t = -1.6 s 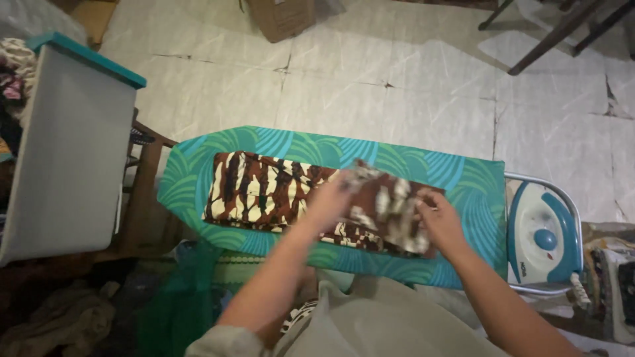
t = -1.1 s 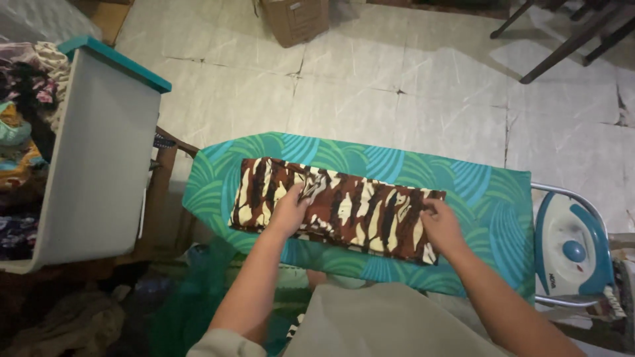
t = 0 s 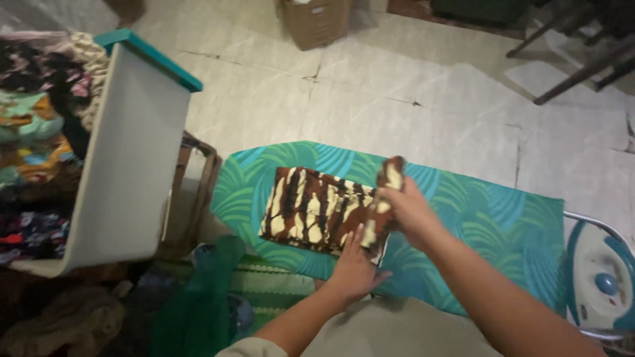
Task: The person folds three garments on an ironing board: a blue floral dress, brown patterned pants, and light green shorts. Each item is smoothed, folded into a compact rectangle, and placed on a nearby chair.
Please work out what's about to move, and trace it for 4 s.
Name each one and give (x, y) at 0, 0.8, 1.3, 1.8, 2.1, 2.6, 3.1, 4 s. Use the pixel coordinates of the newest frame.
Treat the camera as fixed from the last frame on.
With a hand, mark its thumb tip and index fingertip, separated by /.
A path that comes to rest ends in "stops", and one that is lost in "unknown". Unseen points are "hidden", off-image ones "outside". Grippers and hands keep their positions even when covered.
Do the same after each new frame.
brown patterned pants: (332, 208) (319, 210) (313, 215) (321, 217) (356, 198) (349, 225) (423, 235) outside
left hand: (388, 276)/(376, 239) (334, 275)/(333, 267) (304, 204)/(295, 176) (305, 195)/(292, 191) (301, 156)/(332, 165) (323, 211)/(307, 206) (398, 214)/(398, 179) outside
right hand: (381, 191)/(386, 183) (287, 190)/(291, 186) (327, 207)/(349, 182) (354, 209)/(359, 197) (343, 252)/(322, 236) (375, 237)/(389, 222) (448, 255)/(435, 238) outside

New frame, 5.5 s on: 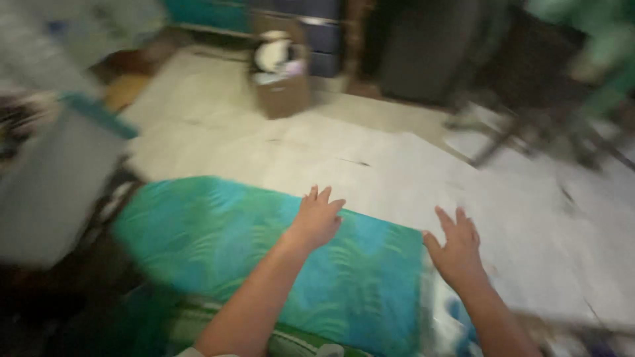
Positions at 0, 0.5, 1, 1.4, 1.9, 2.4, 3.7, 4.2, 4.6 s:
light green cartoon-print shorts: outside outside outside outside outside (154, 118) (332, 125) (326, 121) (317, 127)
left hand: (344, 222)/(348, 202) (162, 214)/(157, 196) (46, 197)/(45, 195) (0, 182)/(2, 173) (120, 173)/(114, 163) (57, 29)/(42, 5) (244, 5)/outside (248, 19)/(236, 5) (240, 19)/outside
right hand: (429, 237)/(443, 210) (226, 219)/(234, 175) (164, 220)/(162, 175) (163, 214)/(164, 173) (167, 169)/(171, 149) (288, 98)/(285, 92) (481, 90)/(478, 64) (499, 72)/(504, 57) (485, 87)/(489, 72)

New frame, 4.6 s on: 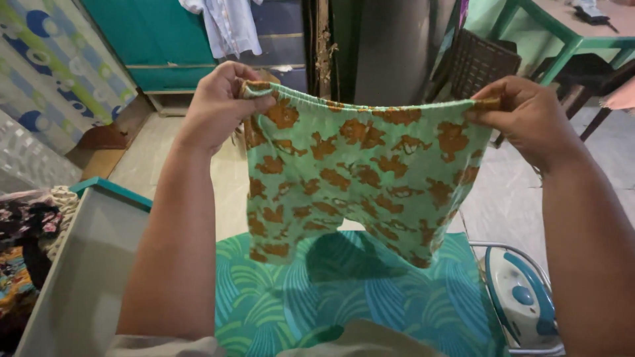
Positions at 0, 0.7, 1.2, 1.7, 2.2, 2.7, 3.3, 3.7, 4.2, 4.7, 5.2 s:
light green cartoon-print shorts: (355, 174) (346, 177) (343, 199) (372, 230) (354, 226) (355, 213) (354, 215) (343, 218) (325, 175) (337, 159) (332, 226)
left hand: (270, 99)/(258, 82) (258, 99)/(262, 97) (272, 146)/(274, 144) (246, 154)/(253, 149) (362, 148)/(357, 135) (368, 159)/(354, 134) (362, 159)/(350, 134) (348, 150)/(349, 130) (330, 42)/(319, 31) unknown
right hand: (474, 117)/(474, 105) (456, 127)/(452, 118) (450, 173)/(442, 161) (509, 179)/(498, 174) (366, 132)/(368, 139) (371, 131)/(370, 146) (378, 126)/(364, 142) (374, 136)/(363, 133) (343, 220)/(350, 199) (346, 236)/(369, 203) (438, 219)/(425, 203)

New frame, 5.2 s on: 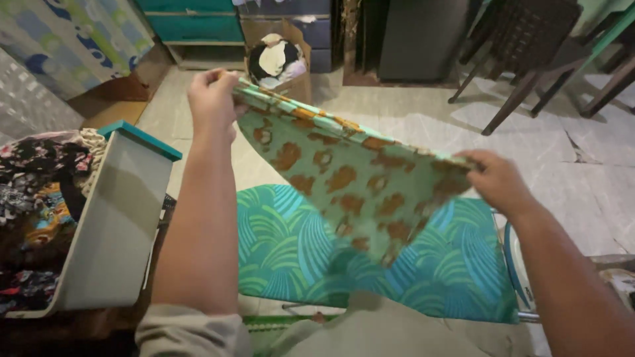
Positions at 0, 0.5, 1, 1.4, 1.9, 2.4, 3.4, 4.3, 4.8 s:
light green cartoon-print shorts: (357, 178) (341, 227) (350, 244) (347, 244) (353, 243) (355, 240) (348, 251) (343, 243) (333, 247)
left hand: (232, 73)/(224, 70) (248, 259)/(243, 252) (247, 280)/(240, 274) (271, 243)/(270, 243) (283, 253)/(282, 253) (284, 243)/(280, 248) (329, 201)/(337, 195) (332, 193)/(330, 184) (324, 235)/(325, 230)
right hand: (471, 178)/(458, 161) (437, 268)/(420, 255) (445, 303)/(428, 290) (399, 274)/(391, 264) (298, 244)/(301, 243) (298, 248)/(295, 237) (400, 201)/(404, 198) (391, 195)/(391, 182) (409, 237)/(404, 230)

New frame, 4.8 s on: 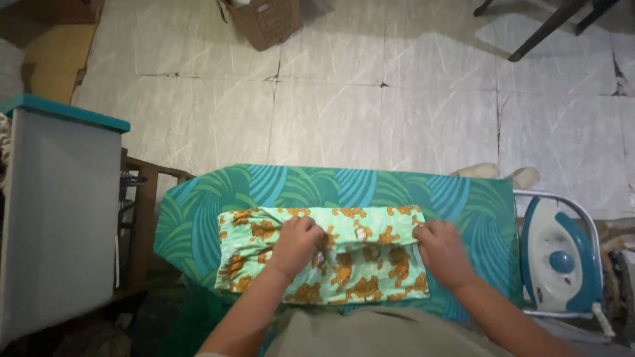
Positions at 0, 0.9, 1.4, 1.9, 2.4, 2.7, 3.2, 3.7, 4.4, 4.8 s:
light green cartoon-print shorts: (327, 256) (326, 255) (324, 261) (279, 263) (277, 272) (279, 280) (289, 272) (290, 267) (292, 275) (293, 273)
left hand: (317, 238)/(318, 234) (359, 281)/(352, 245) (361, 300)/(342, 256) (329, 318)/(332, 291) (259, 333)/(255, 328) (251, 273)/(250, 262) (245, 287)/(235, 285) (239, 295)/(233, 288) (279, 258)/(274, 235) (267, 250)/(254, 224)
right hand: (423, 242)/(417, 234) (405, 246)/(429, 235) (389, 246)/(393, 227) (255, 252)/(268, 229) (268, 248)/(271, 237) (320, 262)/(321, 246) (325, 321)/(325, 312) (335, 333)/(331, 323) (302, 271)/(306, 241) (296, 273)/(316, 235)

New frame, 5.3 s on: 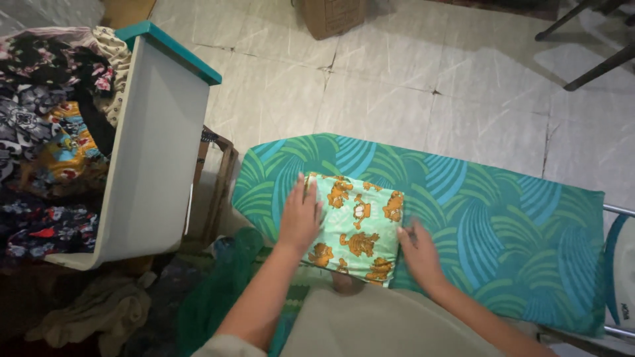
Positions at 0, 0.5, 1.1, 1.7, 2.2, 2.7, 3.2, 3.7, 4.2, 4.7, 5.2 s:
light green cartoon-print shorts: (354, 228) (343, 222) (356, 196) (351, 198) (351, 198) (351, 199) (352, 202) (342, 194) (362, 208) (494, 249) outside
left hand: (322, 205)/(314, 182) (306, 186)/(315, 187) (307, 179)/(281, 158) (321, 250)/(318, 245) (316, 242)/(310, 226) (394, 250)/(402, 223) (376, 237)/(374, 225) (316, 203)/(299, 188) (338, 210)/(332, 194) (457, 227)/(467, 197) outside
right hand: (395, 234)/(411, 216) (365, 227)/(363, 205) (396, 265)/(385, 251) (400, 238)/(402, 233) (411, 226)/(413, 220) (384, 180)/(390, 181) (396, 189)/(400, 167) (369, 200)/(391, 181) (383, 225)/(377, 215) (516, 284)/(516, 253) outside

